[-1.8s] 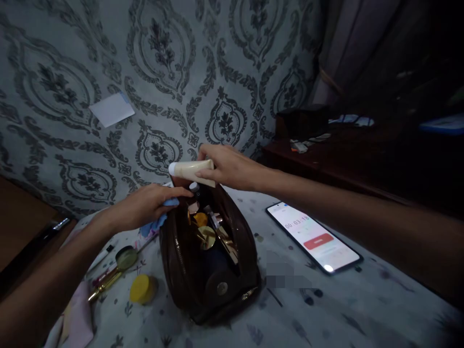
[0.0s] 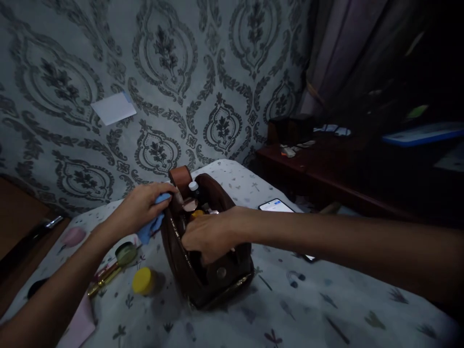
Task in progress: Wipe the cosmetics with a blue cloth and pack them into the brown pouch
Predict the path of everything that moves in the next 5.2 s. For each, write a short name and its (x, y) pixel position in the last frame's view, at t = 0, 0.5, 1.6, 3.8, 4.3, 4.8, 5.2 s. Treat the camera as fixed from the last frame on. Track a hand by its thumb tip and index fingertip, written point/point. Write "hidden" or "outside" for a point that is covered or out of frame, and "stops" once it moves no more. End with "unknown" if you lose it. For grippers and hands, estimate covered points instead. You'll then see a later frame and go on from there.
blue cloth: (151, 224) (153, 228) hidden (91, 320) (127, 321) (107, 333) (91, 343)
wide pale pink tube with silver cap: (78, 324) (78, 324) (78, 324) (78, 324) (78, 324) (78, 324) (66, 304)
left hand: (170, 197)/(179, 192) (184, 200)/(182, 201) unknown
right hand: (203, 264)/(193, 262) (196, 265)/(198, 268) (193, 194)/(187, 194) (167, 210)/(160, 206) unknown

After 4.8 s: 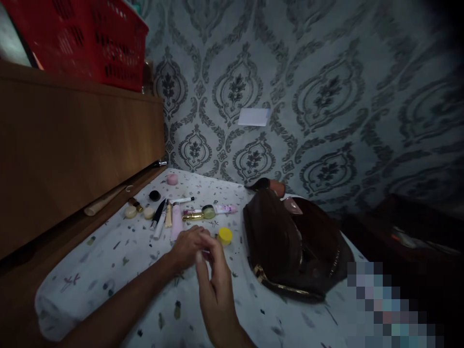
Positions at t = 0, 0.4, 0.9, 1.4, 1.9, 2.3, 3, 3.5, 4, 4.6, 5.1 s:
blue cloth: (195, 247) (184, 245) (184, 245) (187, 249) (181, 246) (182, 246) (182, 246) (189, 256) stops
wide pale pink tube with silver cap: (176, 221) (176, 214) (185, 228) (195, 245) (194, 245) (202, 247) (200, 251) (209, 249) (207, 252) (208, 252) (210, 249)
left hand: (207, 248)/(207, 245) (187, 223)/(187, 213) (186, 226)/(187, 219) (192, 231)/(193, 229) (194, 227)/(190, 224) (192, 226)/(192, 222) (195, 223)/(192, 224) (202, 222)/(202, 226) (202, 226)/(198, 239) (204, 226)/(203, 236) (206, 235)/(207, 232)
right hand: (197, 249)/(192, 236) (208, 250)/(204, 248) (210, 252)/(206, 248) (213, 255)/(207, 246) (213, 264)/(209, 249) (210, 268)/(209, 245) (204, 264)/(207, 252) (207, 255)/(207, 250) (207, 259)/(208, 250) (208, 258)/(208, 250) (209, 255)/(210, 244)

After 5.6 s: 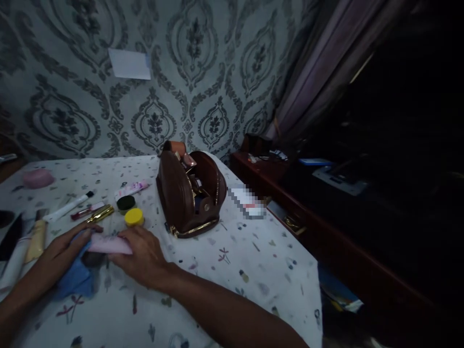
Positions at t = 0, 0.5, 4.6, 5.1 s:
blue cloth: (76, 275) (80, 270) (78, 261) (80, 263)
wide pale pink tube with silver cap: (109, 245) (116, 238) (108, 247) (108, 238)
left hand: (92, 227)/(104, 226) (94, 228)/(105, 221) (82, 221)/(85, 229) (74, 212)/(89, 215)
right hand: (106, 260)/(113, 238) (115, 249)/(118, 234) (107, 283)/(112, 243) (121, 253)/(115, 233)

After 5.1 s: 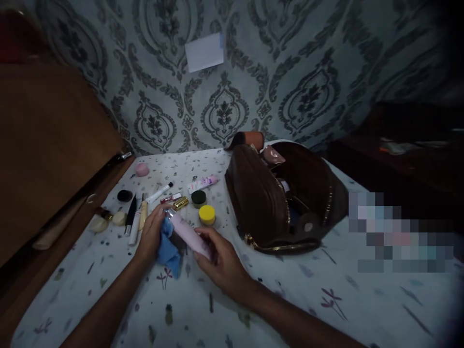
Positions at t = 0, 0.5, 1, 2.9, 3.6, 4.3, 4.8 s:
blue cloth: (169, 250) (168, 258) (170, 257) hidden (172, 235) (194, 247) (169, 247)
wide pale pink tube with silver cap: (188, 235) (187, 248) (181, 247) (178, 250) (181, 225) (201, 244) (191, 243)
left hand: (164, 206)/(174, 209) (171, 218)/(173, 227) (169, 218)/(172, 228) unknown
right hand: (199, 254)/(193, 232) (192, 264)/(187, 244) (194, 257)/(189, 243) (174, 264)/(179, 253) (189, 245)/(192, 235) (199, 239)/(205, 243) (199, 238)/(206, 241)

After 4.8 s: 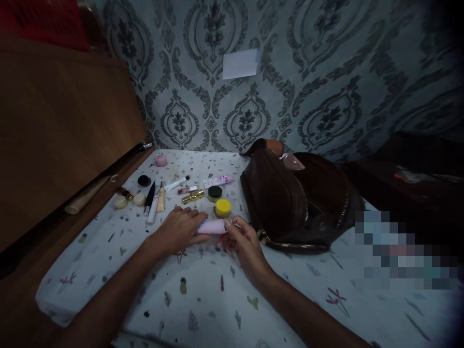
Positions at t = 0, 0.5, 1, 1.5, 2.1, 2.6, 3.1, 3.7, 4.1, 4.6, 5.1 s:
blue cloth: (191, 227) (170, 226) (198, 206) (222, 230) (209, 218) (209, 222) (214, 224) (212, 220) (211, 225) (199, 226) (212, 226)
wide pale pink tube with silver cap: (211, 227) (205, 224) (213, 222) (215, 222) (218, 222) (216, 226) (220, 225) (221, 227) (218, 228) (209, 228) (220, 230)
left hand: (210, 239)/(204, 223) (172, 216)/(176, 213) (191, 198)/(196, 186) (215, 223)/(218, 220) (214, 225)/(212, 214) (213, 222)/(216, 215) (220, 235)/(216, 219) (218, 244)/(219, 215) (214, 234)/(216, 217) (207, 220)/(206, 213) (208, 232)/(216, 215)
right hand: (224, 220)/(225, 227) (228, 217)/(229, 226) (228, 219)/(223, 214) (225, 222)/(220, 221) (222, 225)/(222, 215) (220, 224)/(221, 225) (220, 226)/(218, 218) (223, 222)/(222, 225) (220, 223)/(221, 229) (215, 232)/(217, 224) (223, 218)/(223, 229)

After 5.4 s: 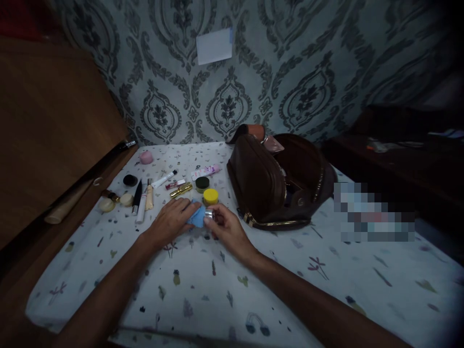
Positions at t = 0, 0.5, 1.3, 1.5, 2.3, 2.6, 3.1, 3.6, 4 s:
blue cloth: (196, 216) (194, 215) (194, 215) (204, 221) (203, 214) (194, 211) (188, 221) (196, 216) (188, 215)
wide pale pink tube with silver cap: (205, 216) (204, 216) (203, 215) (204, 215) (209, 216) (202, 208) (196, 222) (204, 210) (198, 217)
left hand: (196, 220)/(199, 208) (202, 227)/(201, 207) (196, 219)/(198, 208) (205, 225)/(208, 208) (203, 222)/(206, 203) (200, 216)/(201, 199) (191, 199)/(194, 211) (213, 219)/(204, 200) (192, 201)/(194, 200)
right hand: (204, 218)/(206, 212) (206, 212)/(209, 218) (206, 210)/(213, 217) (209, 208)/(216, 220) (207, 208)/(213, 217) (211, 206)/(209, 214) (195, 235)/(196, 205) (201, 238)/(201, 201) (195, 245)/(200, 203)

